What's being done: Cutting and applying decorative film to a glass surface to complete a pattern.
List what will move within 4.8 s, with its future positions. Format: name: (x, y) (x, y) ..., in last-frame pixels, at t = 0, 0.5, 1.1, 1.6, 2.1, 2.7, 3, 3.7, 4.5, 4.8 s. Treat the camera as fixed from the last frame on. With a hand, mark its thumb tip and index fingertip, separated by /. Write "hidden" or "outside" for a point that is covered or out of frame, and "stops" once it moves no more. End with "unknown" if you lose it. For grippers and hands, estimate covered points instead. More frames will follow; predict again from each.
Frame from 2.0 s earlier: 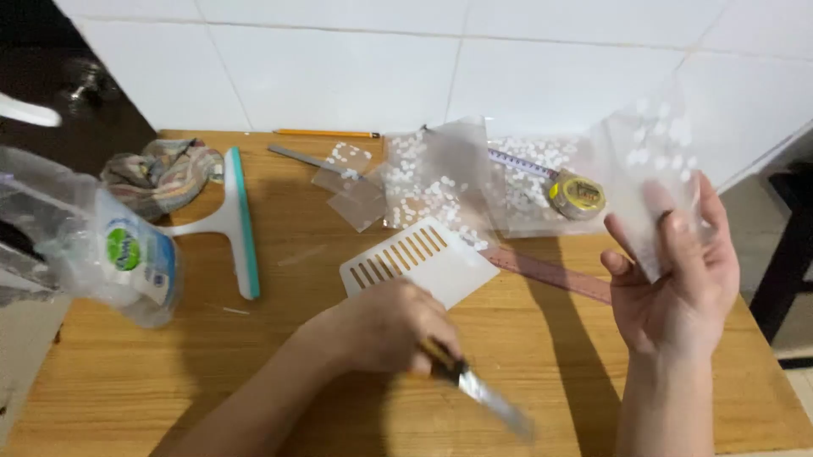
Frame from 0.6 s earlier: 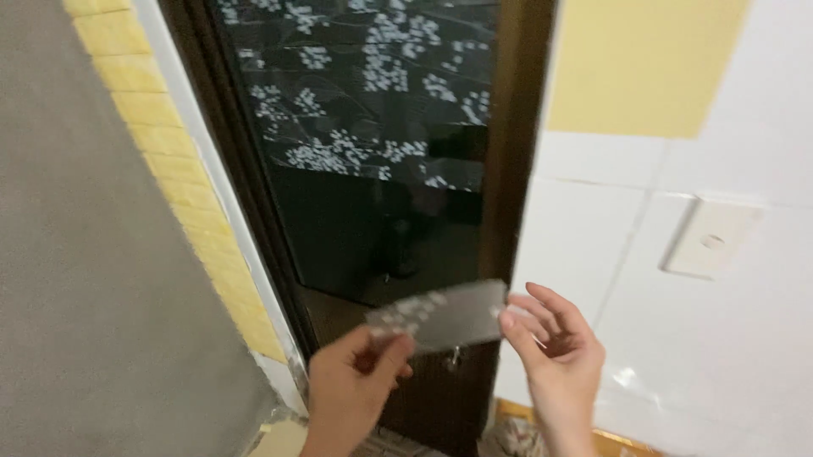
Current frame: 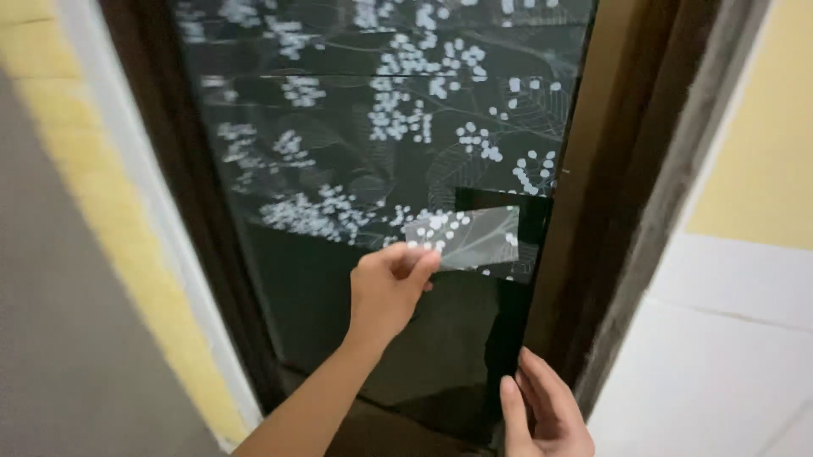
small frosted film strip with white berry pattern: (464, 237) (488, 217) (499, 214) (489, 211) (491, 207) (481, 205) (477, 198) (498, 217) stops
left hand: (435, 254)/(435, 271) (455, 226)/(457, 237) (464, 227)/(461, 226) (444, 212)/(448, 202) (445, 211)/(446, 195) (436, 190)/(441, 189) (445, 205)/(448, 189) (452, 213)/(462, 205) (453, 220)/(464, 204) (452, 224)/(464, 201)
right hand: (505, 378)/(525, 353) (467, 282)/(485, 261) (474, 242)/(500, 214) (473, 243)/(503, 219) (490, 243)/(510, 218) (504, 246)/(513, 226) (527, 263)/(536, 236) (492, 270)/(516, 251) (475, 254)/(520, 236) (476, 251)/(526, 235)

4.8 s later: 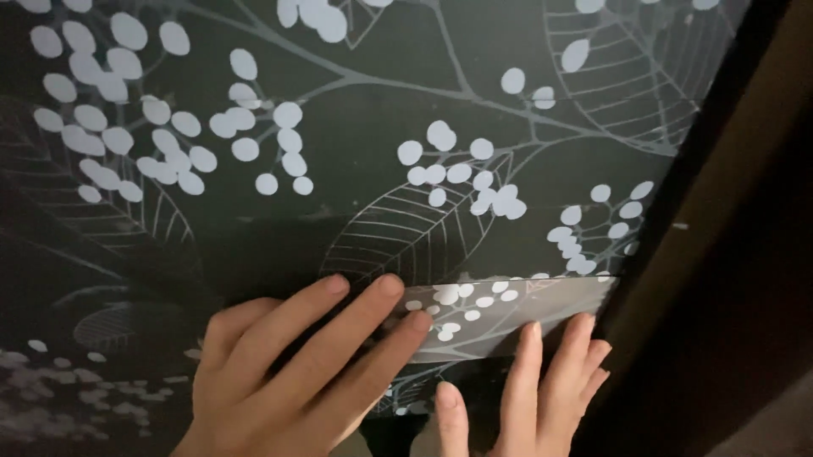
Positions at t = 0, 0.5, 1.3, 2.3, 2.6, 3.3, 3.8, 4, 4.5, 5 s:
small frosted film strip with white berry pattern: (498, 316) (499, 318) (502, 321) (480, 324) (494, 324) (486, 334) (492, 320) (492, 321) (505, 313) (505, 319)
left hand: (422, 409)/(424, 318) (420, 400)/(428, 319) (414, 350)/(414, 327) (354, 378)/(373, 344) (377, 381)/(384, 335) (362, 386)/(390, 343) (364, 396)/(391, 334) (366, 380)/(387, 335) (295, 356)/(310, 316) (425, 370)/(392, 302)
right hand: (444, 381)/(534, 329) (444, 383)/(538, 330) (449, 379)/(518, 314) (439, 367)/(457, 344) (453, 371)/(516, 315) outside (454, 405)/(443, 372) (432, 376)/(447, 323) (430, 371)/(462, 318) (444, 375)/(456, 316)

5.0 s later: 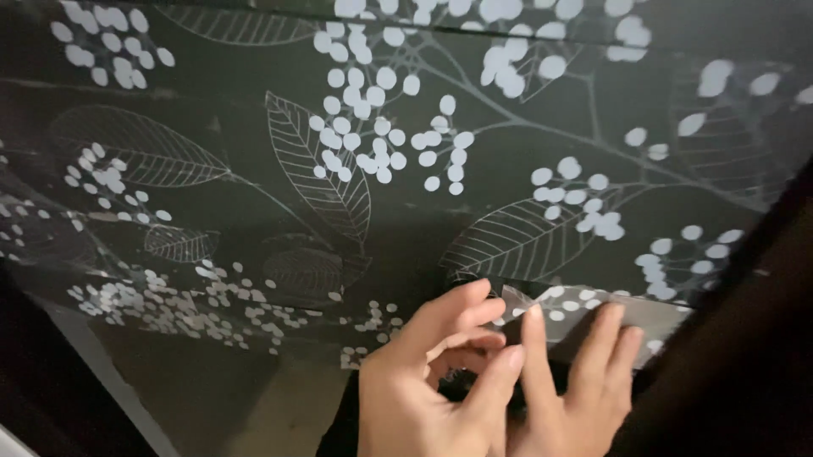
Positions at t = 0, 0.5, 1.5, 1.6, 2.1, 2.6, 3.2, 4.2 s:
small frosted film strip with white berry pattern: (584, 324) (618, 410) hidden hidden hidden hidden hidden hidden
left hand: (512, 347)/(491, 289) (543, 399)/(544, 395) unknown
right hand: (517, 363)/(535, 316) (619, 441)/(749, 380) unknown

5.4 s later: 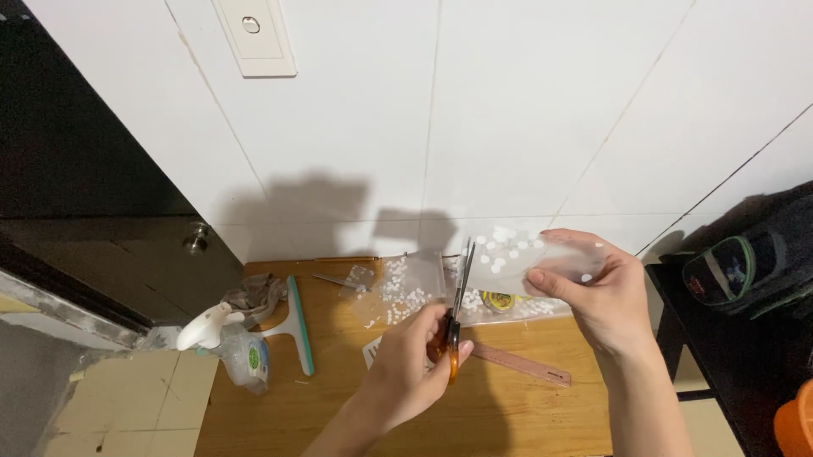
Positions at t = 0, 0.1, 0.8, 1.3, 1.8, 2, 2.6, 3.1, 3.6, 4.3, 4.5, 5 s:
small frosted film strip with white berry pattern: (533, 260) (534, 259) (527, 261) (524, 261) (521, 258) (521, 258) (512, 246) (519, 230) (511, 218) (458, 272) (440, 279) (112, 304)
orange and black handled scissors: (455, 321) (456, 319) (452, 315) (450, 311) (452, 303) (453, 298) (447, 292) (408, 350) (386, 375) stops
left hand: (470, 347)/(460, 329) (470, 346)/(461, 327) (466, 340)/(457, 325) (464, 335)/(454, 325) (466, 327)/(457, 315) (467, 323)/(458, 308) (462, 315)/(452, 305) (403, 364)/(398, 359) (369, 377)/(371, 381) (370, 273)/(391, 277) (309, 281)/(354, 283) outside
right hand: (530, 277)/(542, 237) (531, 276)/(543, 235) (524, 277)/(536, 234) (522, 277)/(532, 233) (518, 274)/(530, 231) (519, 273)/(530, 230) (511, 262)/(522, 226) (525, 237)/(539, 215) (524, 226)/(527, 217) (482, 266)/(469, 258) (465, 267)/(457, 255) (190, 272)/(187, 270)

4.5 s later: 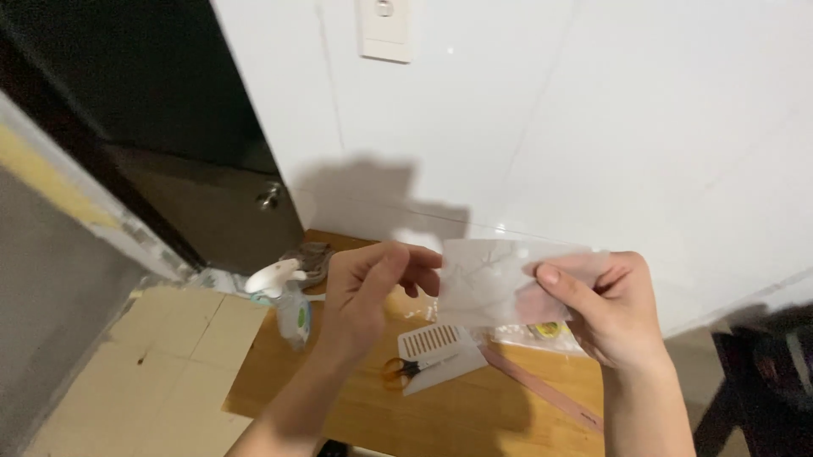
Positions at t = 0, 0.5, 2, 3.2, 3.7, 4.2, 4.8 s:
small frosted film strip with white berry pattern: (514, 282) (231, 230) (653, 197) (674, 198) (688, 199) (673, 195) (668, 199)
orange and black handled scissors: (415, 368) (415, 368) hidden (493, 305) (570, 269) (567, 258) (564, 255)
left hand: (405, 251)/(439, 263) (66, 268)/(118, 269) (412, 386)/(426, 369) (512, 338)/(501, 293) (585, 293)/(580, 260) (586, 283)/(577, 258) (582, 281)/(577, 254)
right hand: (544, 276)/(537, 263) (291, 218)/(288, 216) (645, 221)/(664, 183) (665, 223)/(690, 173) (671, 220)/(702, 170) (655, 219)/(685, 169) (649, 218)/(678, 167)

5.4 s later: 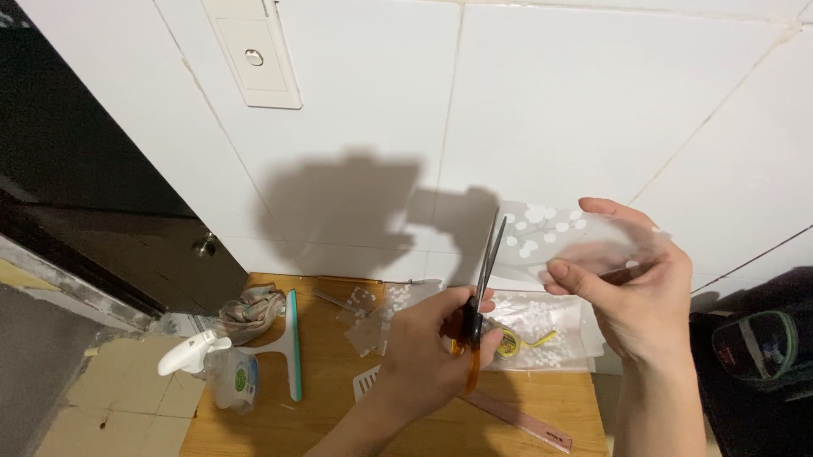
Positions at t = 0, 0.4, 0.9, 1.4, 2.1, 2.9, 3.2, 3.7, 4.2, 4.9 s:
small frosted film strip with white berry pattern: (572, 245) (570, 244) (569, 243) (573, 246) (572, 245) (565, 246) (574, 245) (586, 259) (605, 260) (616, 258)
orange and black handled scissors: (475, 312) (476, 308) (476, 301) (479, 304) (477, 304) (474, 296) (448, 294) (435, 433) (468, 381) (485, 364)
left hand: (497, 337)/(489, 307) (500, 333)/(490, 307) (499, 326)/(492, 298) (500, 329)/(494, 293) (499, 329)/(495, 299) (497, 321)/(492, 294) (481, 324)/(468, 287) (424, 450)/(430, 437) (476, 406)/(478, 378) (507, 392)/(503, 338)
right hand: (553, 269)/(578, 209) (552, 267)/(576, 207) (551, 268)/(574, 207) (555, 272)/(580, 208) (553, 271)/(578, 205) (547, 271)/(573, 205) (557, 272)/(584, 204) (571, 294)/(606, 197) (592, 296)/(623, 205) (596, 298)/(636, 212)

